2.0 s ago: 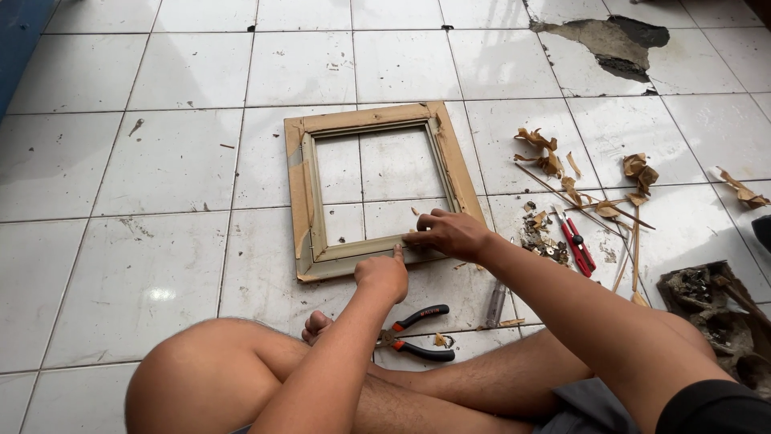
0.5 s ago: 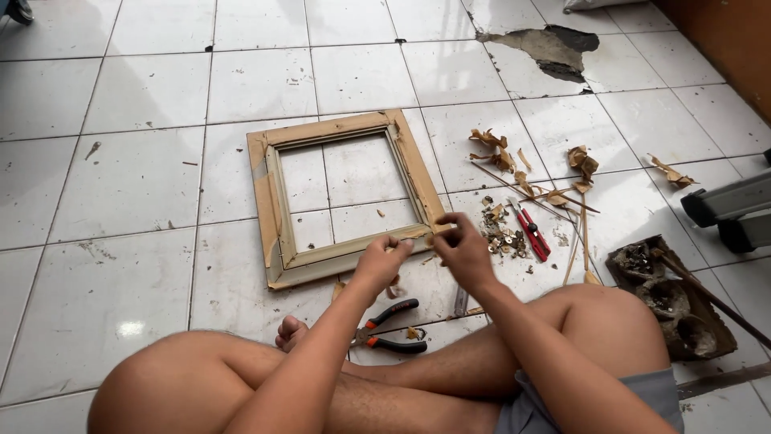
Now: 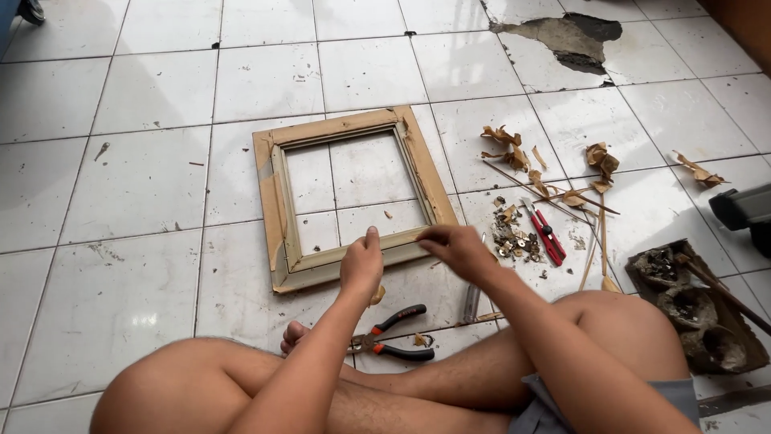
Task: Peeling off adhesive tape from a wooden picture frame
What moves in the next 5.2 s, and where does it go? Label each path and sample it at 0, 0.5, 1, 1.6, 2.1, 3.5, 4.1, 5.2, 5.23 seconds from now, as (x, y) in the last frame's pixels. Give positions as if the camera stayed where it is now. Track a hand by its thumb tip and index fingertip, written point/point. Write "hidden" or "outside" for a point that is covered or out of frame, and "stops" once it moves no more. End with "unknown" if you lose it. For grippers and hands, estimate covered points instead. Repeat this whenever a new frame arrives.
wooden picture frame: (352, 194) (350, 193) (351, 193) (352, 193) (356, 195) (356, 195) (356, 195) (332, 183) (330, 183)
screwdriver with clear and red handle: (471, 299) (471, 299) (471, 299) (471, 299) (471, 299) (500, 320) (493, 272) (490, 254) (488, 256)
crumpled brown tape scraps: (377, 294) (376, 285) (379, 287) (383, 242) (456, 259) (535, 216) stops
left hand: (371, 229)/(375, 245) (378, 225)/(375, 243) (379, 230)/(385, 251) (340, 201)/(369, 222) (345, 300)/(334, 300) (409, 276)/(407, 274) (406, 273)/(403, 273) (401, 249)/(379, 214) (395, 255)/(376, 218)
right hand: (421, 246)/(417, 240) (429, 232)/(431, 228) (425, 236)/(424, 222) (399, 250)/(386, 232) (463, 258)/(452, 253) (519, 317)/(506, 309) (501, 284)/(498, 266) (473, 222)/(475, 227) (468, 230)/(472, 232)

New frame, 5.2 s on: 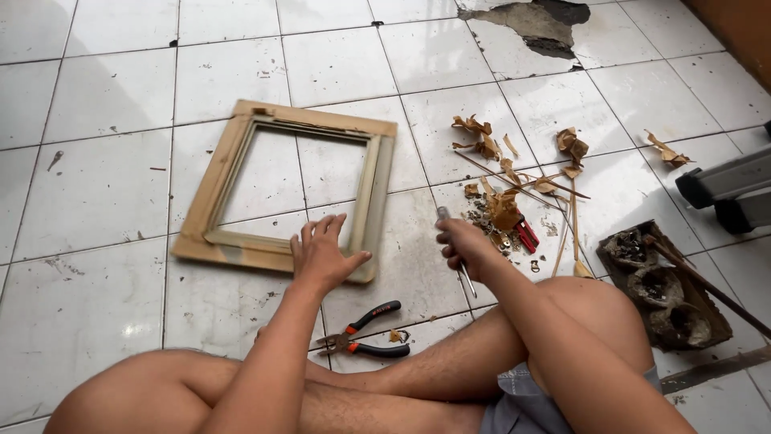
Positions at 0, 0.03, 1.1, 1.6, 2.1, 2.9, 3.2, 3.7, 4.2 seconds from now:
wooden picture frame: (293, 188) (292, 188) (315, 203) (316, 204) (311, 205) (306, 217) (304, 217) (304, 217) (310, 201)
wide brown tape strip: hidden hidden (313, 273) (313, 273) (313, 273) (363, 256) (359, 261) (345, 269) (311, 263)
left hand: (366, 252)/(344, 218) (361, 259)/(341, 222) (363, 272)/(360, 245) (366, 267)/(366, 246) (364, 249)/(365, 249) (373, 262)/(371, 250) (367, 264)/(368, 263) (360, 263)/(361, 258) (345, 239)/(344, 236)
right hand: (438, 220)/(442, 225) (435, 228)/(440, 230) (428, 238)/(433, 249) (534, 209)/(522, 216) (409, 252)/(407, 244) (389, 263)/(390, 256) (387, 259)/(388, 254) (384, 271)/(376, 254) (384, 266)/(382, 252)

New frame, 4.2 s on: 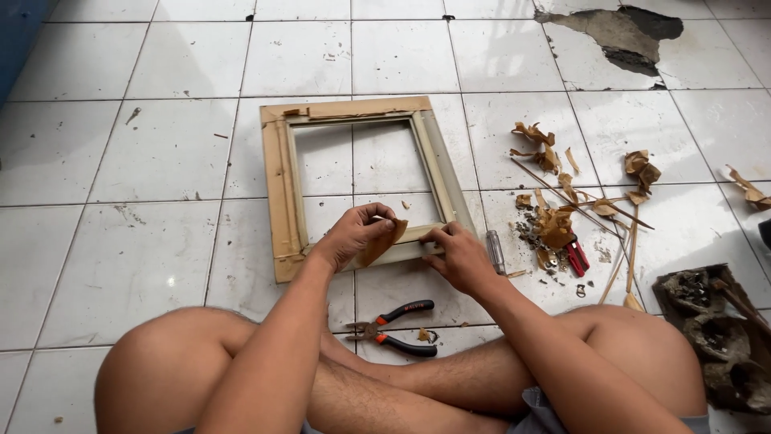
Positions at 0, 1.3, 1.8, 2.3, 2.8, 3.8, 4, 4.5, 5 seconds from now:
wooden picture frame: (364, 183) (372, 180) (373, 183) (374, 186) (349, 175) (364, 180) (362, 178) stops
wide brown tape strip: (381, 242) hidden (437, 273) (554, 218) (547, 223) stops
left hand: (395, 225)/(395, 222) (378, 263)/(390, 251) (426, 245)/(422, 237) (367, 265)/(353, 225) (398, 240)/(364, 213) (397, 272)/(390, 244) stops
right hand: (427, 258)/(426, 244) (446, 248)/(445, 243) (430, 260)/(432, 255) (548, 232)/(561, 215) (489, 257)/(504, 246) (442, 246)/(433, 243) (456, 233)/(448, 229) (431, 254)/(428, 255) (440, 252)/(444, 254)

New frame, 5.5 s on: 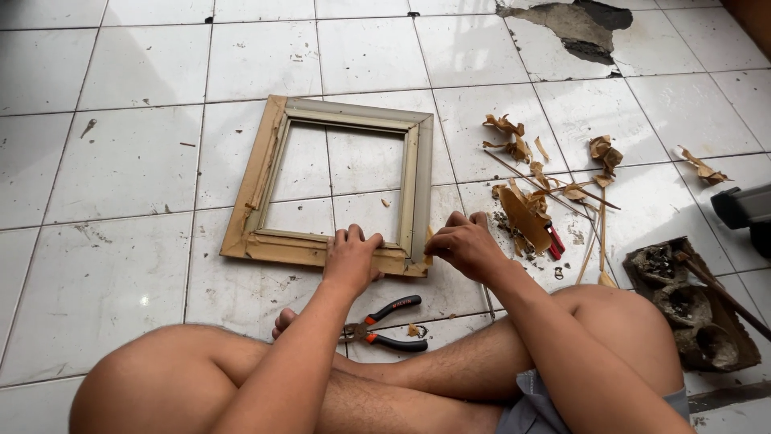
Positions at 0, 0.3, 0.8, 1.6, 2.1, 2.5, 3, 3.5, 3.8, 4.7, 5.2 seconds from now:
wooden picture frame: (335, 183) (320, 184) (321, 183) (321, 181) (321, 181) (322, 181) (333, 183) (337, 199) (334, 198) (341, 195) (334, 195)
thin wooden strip: hidden hidden hidden hidden hidden hidden hidden hidden hidden (383, 234) (313, 222)
left hand: (378, 273)/(376, 247) (378, 264)/(373, 239) (378, 261)/(375, 237) (379, 260)/(374, 236) (378, 258)/(375, 234) (383, 255)/(380, 232) (391, 256)/(388, 232) (391, 268)/(389, 233) (386, 268)/(385, 237) (357, 245)/(354, 249) (293, 196)/(299, 201)
right hand: (431, 250)/(434, 253) (468, 220)/(466, 214) (439, 234)/(433, 224) (424, 246)/(427, 245) (415, 245)/(419, 253) (423, 227)/(419, 241) (511, 220)/(519, 225) (498, 197)/(501, 208) (436, 235)/(436, 231) (414, 222)/(411, 224) (398, 236)/(393, 237)

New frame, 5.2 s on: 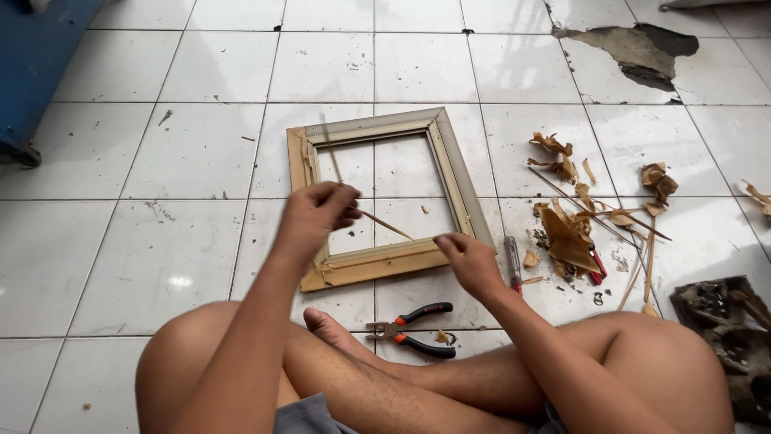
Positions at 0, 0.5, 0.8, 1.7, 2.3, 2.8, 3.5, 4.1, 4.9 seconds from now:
thin wooden strip: (367, 216) (530, 212) (563, 215) (540, 215) stops
short brown tape piece: hidden hidden hidden (326, 281) (395, 249) (600, 242) (585, 264) stops
long brown tape strip: hidden hidden hidden hidden hidden (401, 266) (401, 266) (429, 255) (431, 254)
left hand: (354, 190)/(356, 195) (443, 245)/(426, 237) (432, 237)/(424, 223) (262, 289)/(282, 288) (276, 301)/(279, 292) (330, 259)/(334, 257) (398, 290)/(408, 260) (388, 306)/(402, 270) (382, 309)/(403, 270)
right hand: (441, 239)/(435, 240) (540, 233)/(542, 226) (631, 227)/(651, 222) (329, 289)/(333, 283) (420, 233)/(417, 238) (628, 226)/(633, 224) (507, 238)/(507, 233) (474, 247)/(477, 248) (466, 245)/(473, 251)

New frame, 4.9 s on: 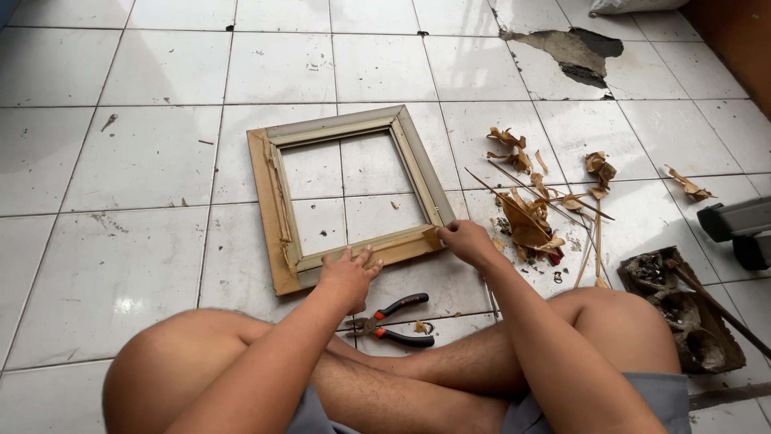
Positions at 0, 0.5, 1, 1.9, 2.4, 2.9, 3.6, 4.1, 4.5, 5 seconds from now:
wooden picture frame: (347, 195) (348, 195) (347, 183) (338, 189) (346, 189) (342, 190) (324, 189) (320, 188) (320, 180) (332, 183)
screwdriver with clear and red handle: (492, 301) (492, 301) (492, 301) (492, 301) (492, 301) (492, 301) (489, 260) (431, 284) stops
red utility knife: (555, 253) (555, 253) (555, 253) (555, 253) (555, 253) (555, 253) (555, 253) (555, 253) (565, 244) (577, 233)
wide brown tape strip: (524, 222) (524, 222) (524, 222) (524, 222) (524, 222) (524, 222) (524, 222) (524, 222) (580, 196) hidden
short brown tape piece: (547, 244) (547, 244) (547, 244) (547, 244) (547, 244) (547, 244) (547, 244) (547, 244) (567, 234) (592, 223)
long brown tape strip: (404, 247) (389, 245) (379, 240) (347, 231) (394, 187) (522, 196) (532, 201) (532, 201) (588, 181) (586, 181)
left hand: (359, 305)/(377, 265) (358, 305)/(378, 264) (274, 306)/(284, 285) (303, 292)/(313, 275) (295, 282)/(300, 275) (327, 287)/(321, 242) (384, 259)/(365, 236) (374, 264)/(368, 233) (376, 258)/(369, 227) (400, 255)/(383, 224)
right hand: (436, 236)/(443, 241) (410, 231)/(414, 236) (397, 221)/(403, 228) (371, 204)/(381, 211) (448, 165)/(457, 174) (578, 235)/(589, 234) (480, 263)/(495, 251) (454, 262)/(453, 233) (511, 210)/(520, 192) (488, 198)/(504, 174)

